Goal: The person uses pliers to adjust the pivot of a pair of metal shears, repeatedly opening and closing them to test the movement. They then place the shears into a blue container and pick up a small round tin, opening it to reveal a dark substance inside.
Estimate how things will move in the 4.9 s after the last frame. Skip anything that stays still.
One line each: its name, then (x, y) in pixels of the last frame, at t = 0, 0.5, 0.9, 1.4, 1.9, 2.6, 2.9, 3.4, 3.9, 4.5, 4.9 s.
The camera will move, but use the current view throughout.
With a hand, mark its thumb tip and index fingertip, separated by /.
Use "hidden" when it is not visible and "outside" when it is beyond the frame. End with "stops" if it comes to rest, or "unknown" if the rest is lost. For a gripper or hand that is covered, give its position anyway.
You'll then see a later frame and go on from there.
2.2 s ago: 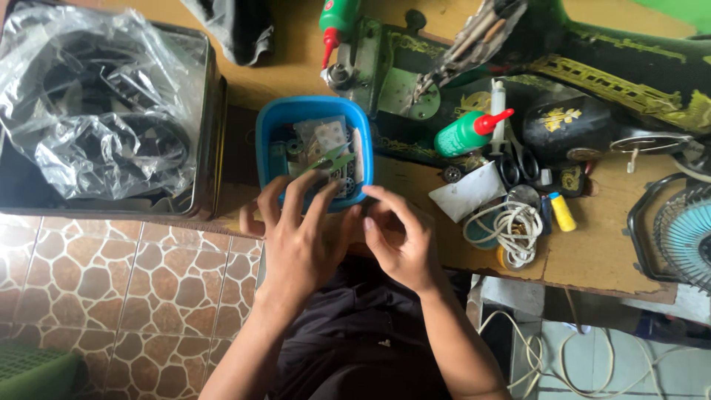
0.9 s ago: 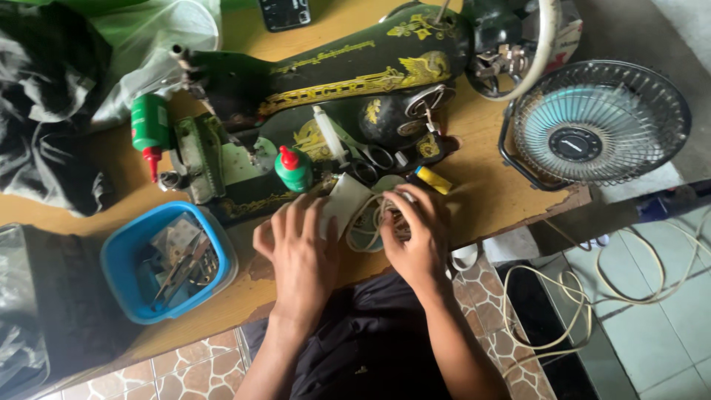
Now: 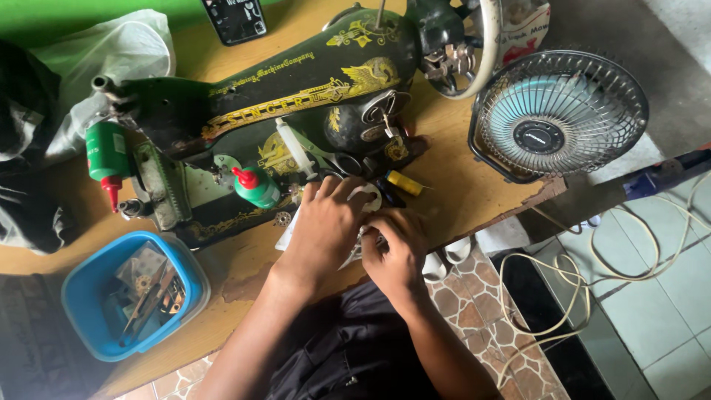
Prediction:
small round silver tin with blue rim: (366, 199) (367, 199) (368, 200) (374, 183) (366, 211) (340, 194) (338, 197) (345, 186) (345, 177) (348, 187) (347, 184)
left hand: (362, 220)/(368, 199) (363, 209)/(361, 198) (362, 218)/(368, 182) (371, 207)/(371, 171) (377, 230)/(347, 185) (344, 206)/(299, 171) (359, 218)/(291, 177) (350, 193)/(297, 156) (347, 185)/(301, 145) (360, 194)/(312, 146) (363, 194)/(318, 148)
right hand: (374, 226)/(368, 225) (375, 224)/(368, 224) (373, 225)/(366, 221) (377, 231)/(373, 227) (380, 224)/(353, 167) (353, 220)/(327, 162) (357, 207)/(324, 167) (365, 205)/(333, 157) (351, 206)/(328, 145) (337, 194)/(332, 144) (337, 198)/(339, 145)

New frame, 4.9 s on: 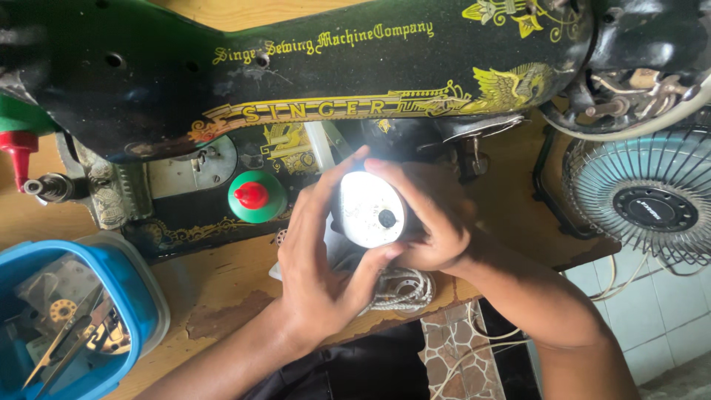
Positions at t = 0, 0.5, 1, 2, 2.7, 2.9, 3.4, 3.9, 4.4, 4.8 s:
small round silver tin with blue rim: (370, 209) (373, 215) (377, 212) (373, 220) (385, 206) (383, 207) (384, 209) (382, 210) (384, 209) (375, 208)
left hand: (400, 244)/(347, 165) (402, 242)/(345, 174) (403, 243)/(343, 175) (411, 250)/(334, 191) (400, 245)/(335, 189) (397, 246)/(335, 189) (400, 249)/(337, 181) (406, 252)/(342, 181) (407, 255)/(344, 179) (352, 226)/(376, 214)
right hand: (357, 236)/(379, 163) (350, 238)/(377, 164) (355, 227)/(383, 159) (355, 227)/(372, 161) (357, 226)/(391, 149) (357, 226)/(393, 153) (358, 228)/(395, 153) (359, 227)/(395, 156) (356, 227)/(397, 155) (354, 244)/(397, 162)

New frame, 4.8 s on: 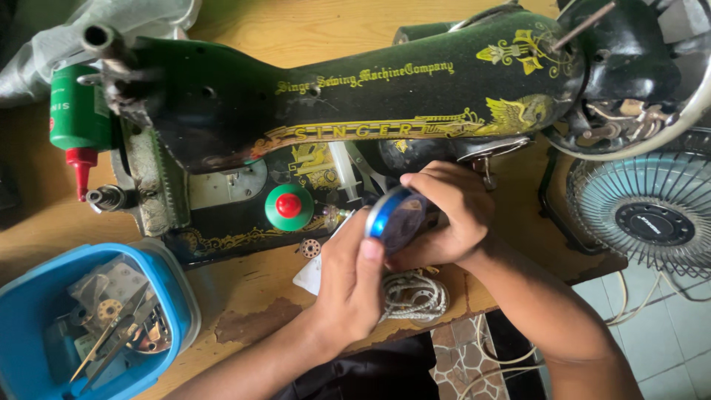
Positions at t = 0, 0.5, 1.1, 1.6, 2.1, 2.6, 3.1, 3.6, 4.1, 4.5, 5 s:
small round silver tin with blue rim: (396, 219) (363, 188) hidden hidden hidden (354, 190) (393, 219) (397, 222) (384, 207) (385, 204) (368, 205)
left hand: (377, 234)/(395, 225) (373, 215)/(383, 241) (382, 230)/(383, 225) (382, 264)/(359, 254) (406, 277)/(381, 269) (405, 278)/(388, 278) (410, 272)/(375, 273) (411, 264)/(356, 237) (399, 247)/(350, 185) (384, 248)/(350, 175) (400, 241)/(335, 168)
right hand: (376, 252)/(416, 178) (385, 223)/(398, 179) (383, 195)/(365, 178) (267, 152)/(273, 134) (287, 159)/(295, 140) (367, 220)/(349, 154) (435, 239)/(384, 177) (432, 248)/(403, 176) (414, 244)/(380, 159) (399, 247)/(372, 165) (364, 232)/(383, 168)

